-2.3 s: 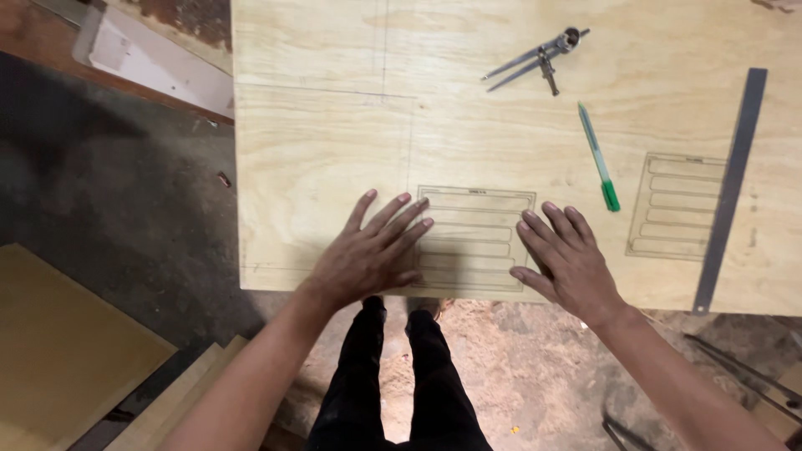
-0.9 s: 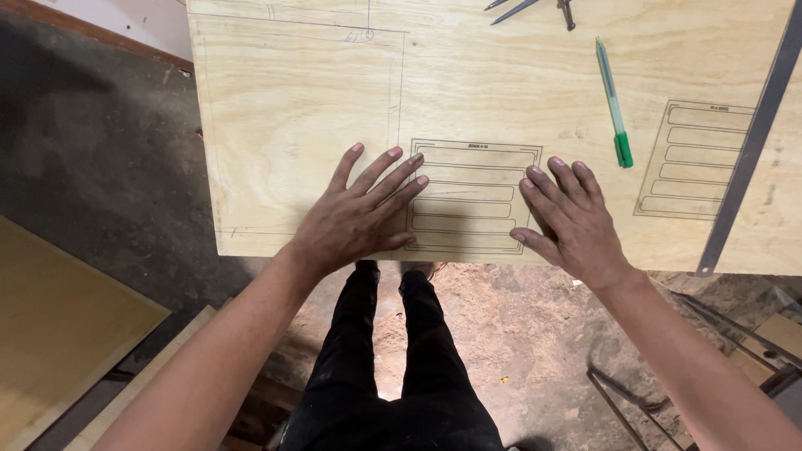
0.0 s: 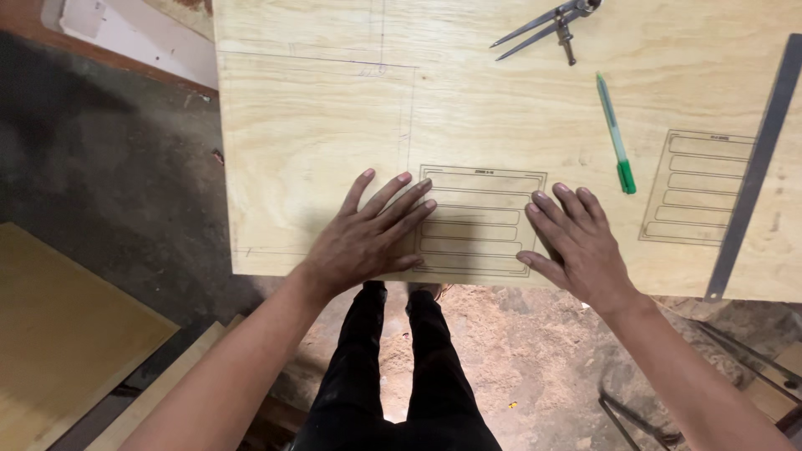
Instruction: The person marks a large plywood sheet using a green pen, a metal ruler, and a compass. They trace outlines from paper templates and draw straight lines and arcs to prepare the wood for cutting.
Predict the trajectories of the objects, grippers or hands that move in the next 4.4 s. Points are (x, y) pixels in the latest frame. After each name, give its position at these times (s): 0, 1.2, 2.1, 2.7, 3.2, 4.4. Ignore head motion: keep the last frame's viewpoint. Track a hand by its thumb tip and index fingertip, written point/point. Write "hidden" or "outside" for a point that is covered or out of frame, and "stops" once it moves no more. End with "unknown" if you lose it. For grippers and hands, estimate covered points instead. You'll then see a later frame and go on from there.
metal divider compass: (555, 23) (555, 23) (491, 87) (495, 85) (494, 87) (516, 38)
transparent template with printed slots: (479, 222) (506, 217) (506, 217) (506, 217) (506, 217) (512, 220)
left hand: (425, 266)/(435, 201) (538, 257)/(536, 219) (554, 250)/(557, 213) (560, 248)/(566, 210) (558, 251)/(563, 212) (538, 229)/(543, 206)
right hand: (519, 255)/(529, 205) (628, 47)/outside (488, 60)/(490, 43) (491, 61)/(494, 44) (490, 62)/(496, 45) (543, 259)/(554, 206)

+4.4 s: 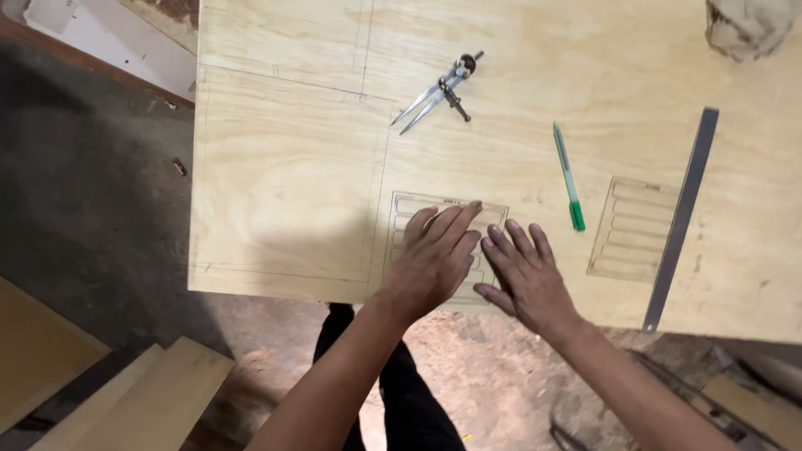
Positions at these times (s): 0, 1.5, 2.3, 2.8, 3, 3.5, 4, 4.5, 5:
metal divider compass: (442, 89) (442, 89) (442, 89) (442, 89) (439, 70) (391, 134) (386, 138) (377, 142) (379, 142)
transparent template with printed slots: (445, 248) (436, 253) (438, 255) (428, 250) stops
left hand: (468, 258)/(473, 237) (386, 293)/(395, 226) (475, 263)/(476, 244) (470, 281)/(471, 263) (467, 276)/(466, 264) (477, 270)/(479, 250) stops
right hand: (477, 286)/(486, 238) (475, 293)/(484, 244) (473, 295)/(485, 246) (499, 107)/(536, 94) (431, 68)/(472, 17) (407, 110)/(410, 92) (399, 116)/(401, 96) stops

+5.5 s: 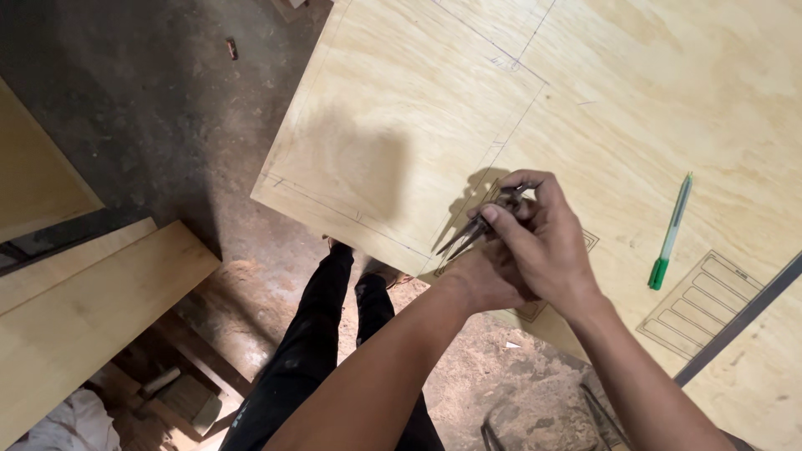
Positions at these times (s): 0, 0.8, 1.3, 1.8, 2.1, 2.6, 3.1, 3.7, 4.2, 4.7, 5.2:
metal divider compass: (484, 218) (475, 219) (584, 298) (582, 300) (585, 302) (519, 292) (514, 283) (639, 320) (678, 229) stops
green pen: (672, 232) (672, 232) (672, 232) (672, 232) (672, 232) (672, 232) (672, 232) (672, 232) (711, 185) (713, 286) (517, 197)
left hand: (523, 282)/(534, 267) (523, 275)/(531, 258) (540, 274)/(530, 235) (571, 248)/(565, 202) (561, 223)/(570, 210) (534, 215)/(565, 213) (531, 207)/(558, 212) (550, 247)/(550, 218) (552, 243)/(550, 224) (536, 254)/(551, 234) (553, 261)/(573, 219)
right hand: (493, 210)/(504, 185) (481, 208)/(497, 182) (606, 296)/(624, 281) (598, 303)/(605, 292) (600, 304)/(607, 296) (532, 293)/(545, 284) (530, 285)/(538, 274) (677, 309)/(698, 305) (665, 219)/(687, 217) (626, 260)/(629, 254) (476, 217)/(482, 223)

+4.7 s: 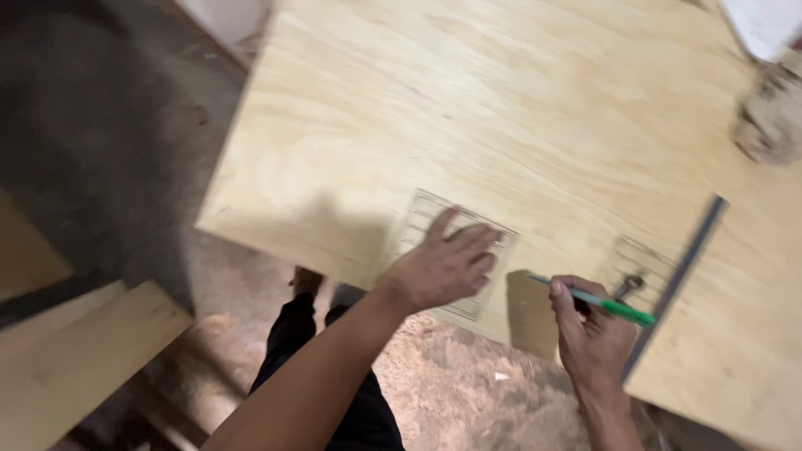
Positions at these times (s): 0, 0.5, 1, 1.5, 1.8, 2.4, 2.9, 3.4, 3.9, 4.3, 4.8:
green pen: (591, 298) (410, 230) (480, 184) (560, 247) (497, 275) (390, 339) (517, 356) (447, 329) (492, 322) (505, 307) (506, 236)
left hand: (469, 278)/(484, 257) (486, 283)/(504, 242) (477, 280)/(499, 245) (471, 270)/(467, 246) (457, 269)/(455, 233) (443, 263)/(444, 230) (447, 258)/(446, 222) (443, 245)/(445, 221) (444, 249)/(449, 222) (451, 242)/(446, 230) (453, 246)/(441, 231)
right hand: (543, 277)/(549, 271) (389, 249)/(404, 253) (452, 189)/(454, 180) (537, 240)/(538, 226) (487, 263)/(494, 249) (365, 326)/(371, 307) (464, 311)/(473, 316) (408, 295)/(414, 289) (457, 270)/(460, 262) (467, 254)/(470, 256) (454, 208)/(457, 205)

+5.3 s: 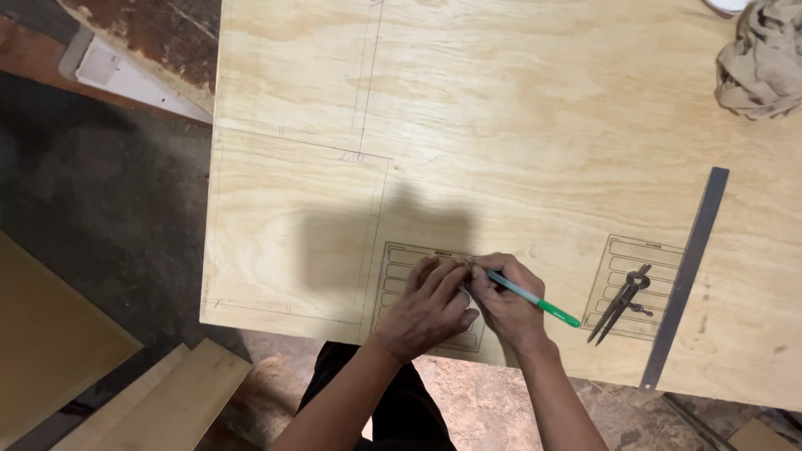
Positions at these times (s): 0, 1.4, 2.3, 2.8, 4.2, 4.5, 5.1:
metal divider compass: (623, 301) (623, 301) (623, 301) (623, 301) (579, 273) (572, 266) (485, 224)
green pen: (529, 297) (551, 166) (492, 125) stops
black pen: hidden outside (547, 271) (497, 307) (562, 96) stops
left hand: (474, 310)/(456, 295) (461, 300)/(438, 301) (438, 292)/(427, 292) (438, 302)/(431, 290) (432, 305)/(432, 270) (424, 295)/(433, 261) (430, 302)/(439, 259)
right hand: (473, 268)/(477, 263) (521, 201)/(502, 218) (472, 235)/(473, 232) (452, 264)/(459, 259) (581, 189)/(590, 188) (557, 262)/(590, 236) (471, 225)/(483, 207)

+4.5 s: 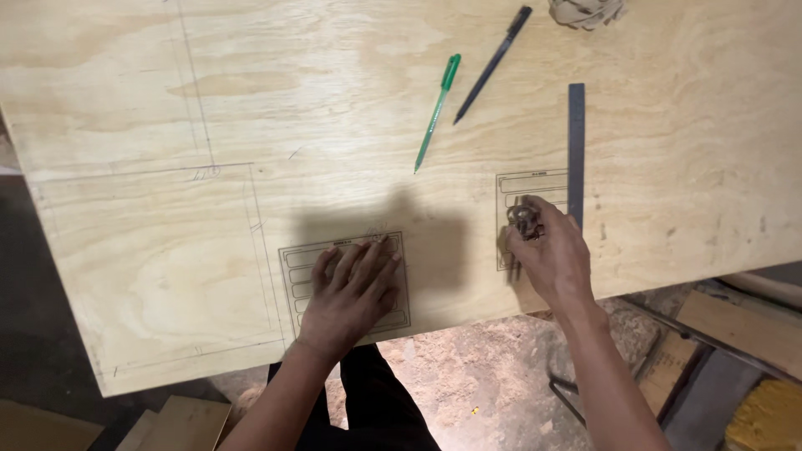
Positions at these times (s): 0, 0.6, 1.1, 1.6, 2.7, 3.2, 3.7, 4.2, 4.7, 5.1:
metal divider compass: (521, 232) (439, 205) (437, 200) (446, 239) (409, 260) (410, 258) (411, 256) (414, 258) (413, 261) (429, 266)
left hand: (392, 288)/(394, 254) (399, 294)/(400, 250) (393, 282)/(394, 244) (384, 273)/(385, 237) (382, 271)/(374, 231) (383, 268)/(376, 228) stops
right hand: (508, 232)/(532, 202) (425, 212)/(433, 193) (422, 211)/(431, 192) (441, 252)/(444, 233) (398, 275)/(407, 258) (401, 272)/(408, 255) (403, 272)/(412, 257) (407, 274)/(413, 256) (404, 275)/(411, 259) (418, 275)/(430, 265)

